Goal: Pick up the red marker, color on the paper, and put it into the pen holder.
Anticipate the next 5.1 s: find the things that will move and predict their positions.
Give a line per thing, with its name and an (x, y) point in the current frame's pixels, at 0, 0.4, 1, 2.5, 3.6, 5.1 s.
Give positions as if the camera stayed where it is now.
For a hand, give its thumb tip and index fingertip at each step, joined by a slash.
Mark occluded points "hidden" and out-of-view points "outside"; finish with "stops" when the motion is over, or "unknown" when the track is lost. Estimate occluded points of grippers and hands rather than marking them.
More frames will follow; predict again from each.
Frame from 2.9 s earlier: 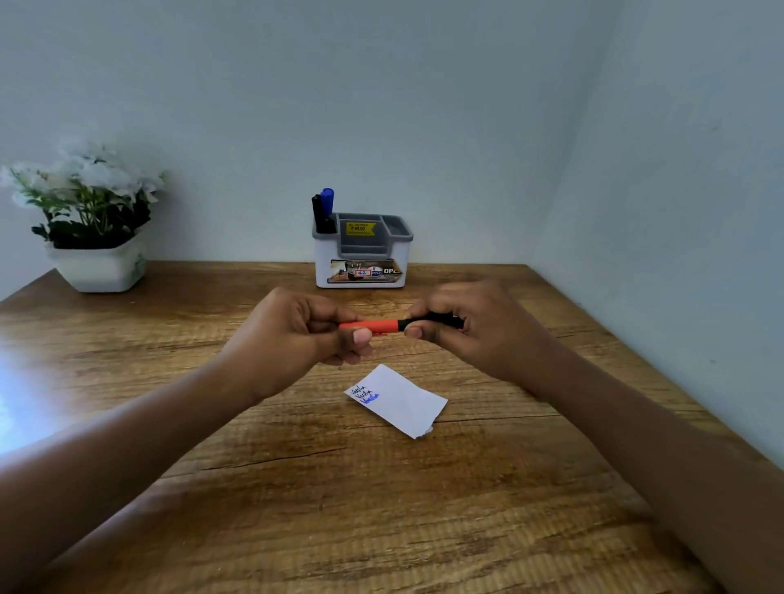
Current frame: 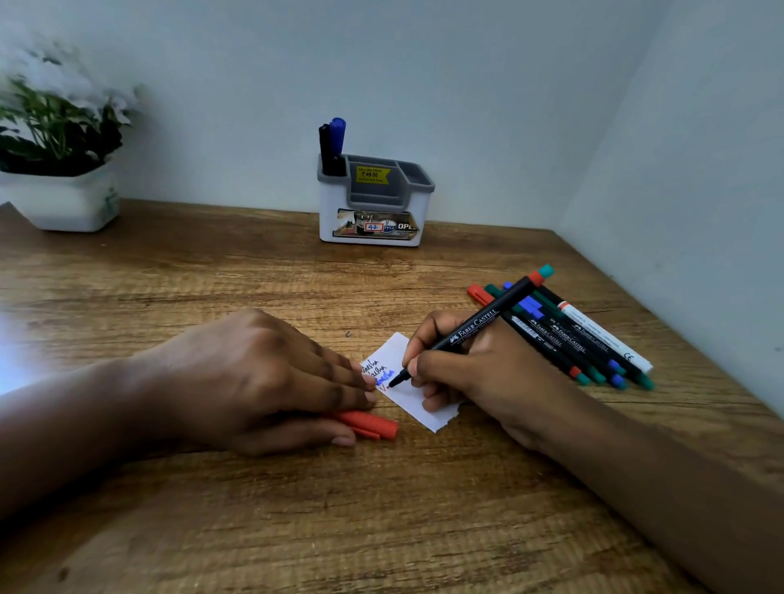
black marker with red trim: (475, 325) (475, 323) (478, 324) (526, 295) (522, 252) (340, 160)
red marker cap: hidden hidden (365, 426) (369, 361) (435, 275) (345, 139)
right hand: (403, 366)/(404, 367) (403, 367)/(403, 368) (406, 363)/(405, 365) (425, 316)/(429, 302) (431, 279)/(434, 280) (357, 163)/(349, 138)

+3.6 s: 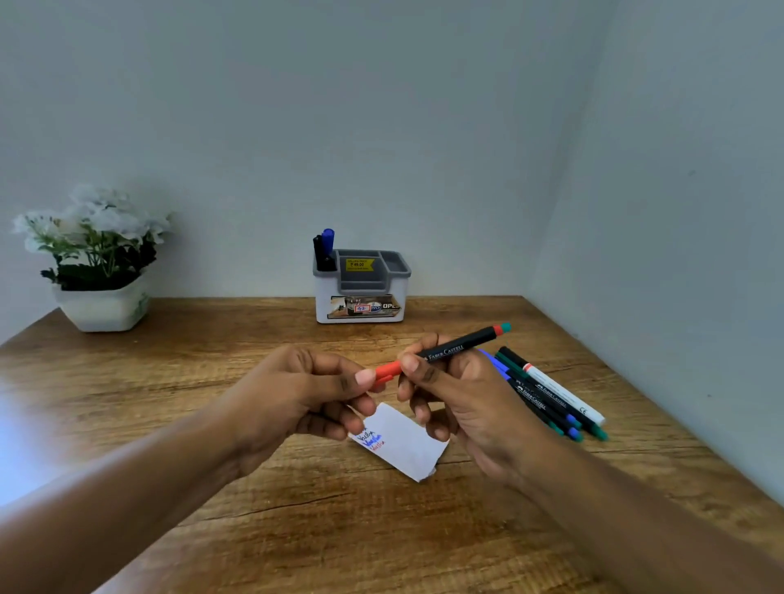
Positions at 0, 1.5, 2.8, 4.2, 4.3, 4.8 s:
black marker with red trim: (439, 353) (331, 262) (333, 268) stops
red marker cap: (383, 372) (334, 246) (337, 254) stops
black marker with red trim: (489, 394) (489, 394) (455, 384) (417, 383) (417, 383) (475, 366)
red marker cap: (454, 365) (454, 365) (419, 363) (367, 380) (366, 380) (283, 330)
left hand: (374, 384)/(384, 397) (352, 289)/(314, 255) (376, 452)/(397, 409) (365, 396)/(369, 376) (363, 393)/(368, 373) (289, 337)/(311, 324)
right hand: (397, 363)/(402, 362) (345, 258)/(338, 239) (451, 393)/(460, 390) (406, 379)/(413, 396) (407, 376)/(424, 401) (464, 354)/(461, 381)

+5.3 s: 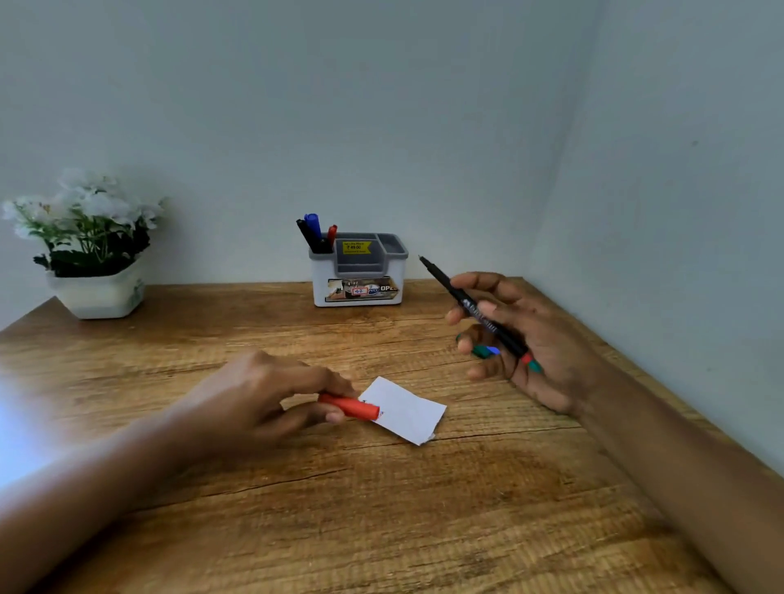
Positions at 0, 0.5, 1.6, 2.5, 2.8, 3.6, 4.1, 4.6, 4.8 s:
black marker with red trim: (480, 315) (453, 362) (446, 368) (447, 363) (445, 362) (447, 360) (448, 358) (462, 348) (468, 339)
red marker cap: (350, 407) (361, 445) (366, 459) (365, 458) (364, 458) (364, 458) (363, 457) (359, 444) (359, 413)
left hand: (346, 409)/(365, 386) (347, 441)/(354, 428) (341, 456)/(355, 443) (341, 461)/(354, 443) (341, 461)/(354, 444) (342, 460)/(357, 442) (343, 457)/(358, 439) (349, 442)/(363, 432) (354, 417)/(374, 391)
right hand: (476, 307)/(449, 283) (404, 359)/(395, 358) (394, 412)/(390, 411) (394, 407)/(394, 410) (393, 406)/(393, 408) (394, 398)/(393, 402) (395, 395)/(395, 402) (408, 373)/(407, 372) (405, 368)/(411, 359)

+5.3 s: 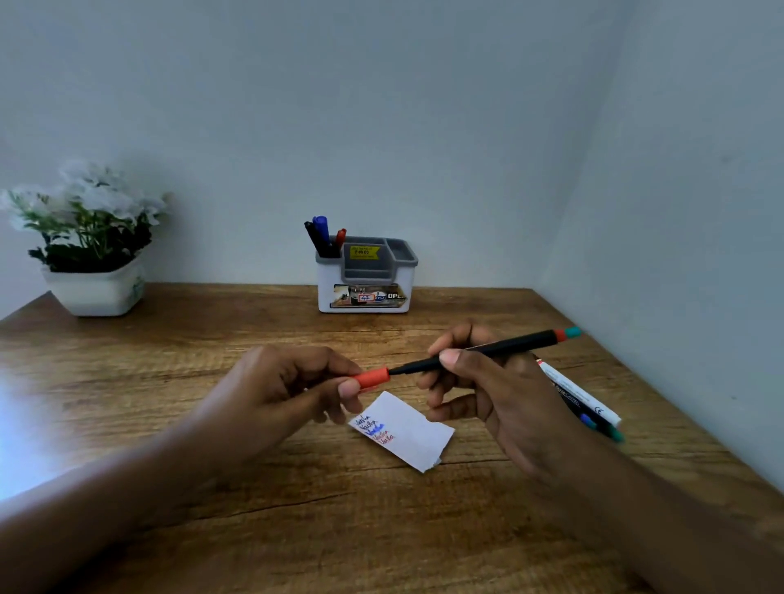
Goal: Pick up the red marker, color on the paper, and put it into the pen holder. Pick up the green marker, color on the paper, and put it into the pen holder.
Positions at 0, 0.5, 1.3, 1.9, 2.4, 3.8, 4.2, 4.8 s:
black marker with red trim: (484, 353) (445, 370) (430, 204) (339, 222) (333, 244) stops
red marker cap: (365, 380) (387, 402) (462, 233) (381, 228) (332, 224) stops
black marker with green trim: (524, 394) (524, 394) (524, 394) (524, 394) (524, 394) (453, 364) (445, 351) (506, 315)
green marker cap: (473, 357) (473, 357) (473, 357) (473, 357) (473, 357) (406, 361) (405, 355) (316, 303)
left hand: (364, 387)/(373, 379) (386, 402)/(394, 427) (358, 268)/(300, 237) (362, 273)/(322, 241) (363, 276)/(326, 245) (396, 361)/(417, 325) (409, 357)/(403, 355) (321, 309)/(318, 295)
right hand: (435, 355)/(428, 359) (419, 367)/(431, 382) (426, 187)/(421, 223) (345, 209)/(345, 207) (358, 212)/(347, 207) (436, 374)/(436, 360) (435, 359)/(429, 347) (493, 319)/(488, 322)

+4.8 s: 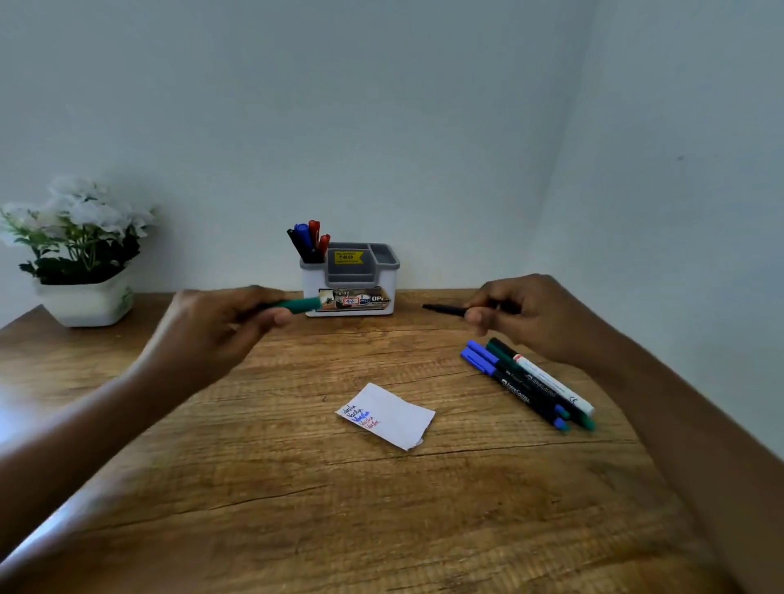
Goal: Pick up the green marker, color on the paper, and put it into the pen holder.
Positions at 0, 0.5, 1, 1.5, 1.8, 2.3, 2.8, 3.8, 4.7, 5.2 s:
black marker with green trim: (480, 311) (492, 244) (441, 370) (440, 376) (436, 378) (437, 374) (436, 372) (438, 370) (439, 366) (461, 342)
green marker cap: (295, 305) (356, 443) (362, 465) (361, 463) (361, 462) (360, 459) (360, 459) (357, 458) (357, 458) (351, 389)
left hand: (298, 309)/(297, 297) (345, 429)/(366, 420) (345, 451)/(363, 445) (344, 456)/(367, 439) (344, 454)/(366, 435) (345, 454)/(365, 437) (345, 455)/(365, 436) (346, 454)/(367, 435) (347, 452)/(366, 437) (341, 401)/(362, 382)
right hand: (465, 315)/(460, 318) (468, 287)/(432, 255) (390, 400)/(386, 397) (388, 419)/(384, 419) (387, 422)/(381, 421) (389, 417)/(385, 418) (389, 415)/(386, 417) (390, 410)/(388, 414) (390, 403)/(392, 411) (396, 365)/(399, 351)

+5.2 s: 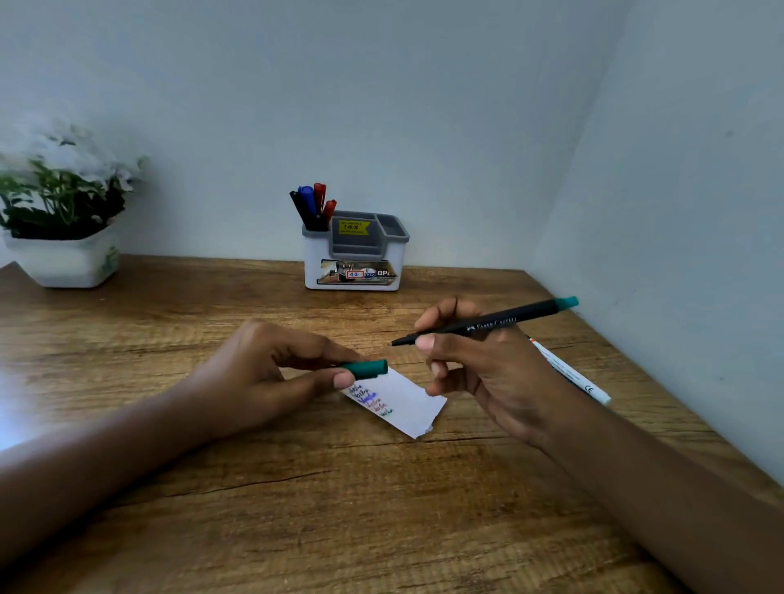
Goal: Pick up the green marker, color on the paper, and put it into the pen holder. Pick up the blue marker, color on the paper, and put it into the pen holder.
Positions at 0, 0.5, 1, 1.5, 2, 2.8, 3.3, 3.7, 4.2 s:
black marker with green trim: (486, 322) (479, 307) (451, 321) (467, 287) (452, 182) (395, 216) stops
green marker cap: (363, 369) (362, 341) (380, 348) (396, 315) (401, 244) (404, 194) stops
black marker with blue cap: (529, 376) (529, 376) (529, 376) (529, 376) (529, 376) (529, 376) (529, 376) (530, 374) (503, 368)
left hand: (352, 381)/(374, 361) (353, 345)/(371, 352) (368, 341)/(381, 372) (392, 300)/(406, 318) (349, 258)/(287, 216) (338, 265)/(305, 220) (343, 277)/(290, 238) (364, 361)/(374, 331) (377, 381)/(391, 352)
right hand: (411, 344)/(415, 329) (427, 311)/(427, 315) (406, 331)/(414, 329) (419, 308)/(405, 300) (465, 179)/(458, 199) (393, 215)/(402, 215) (433, 239)/(443, 240) (498, 339)/(506, 332) (477, 357)/(485, 352)

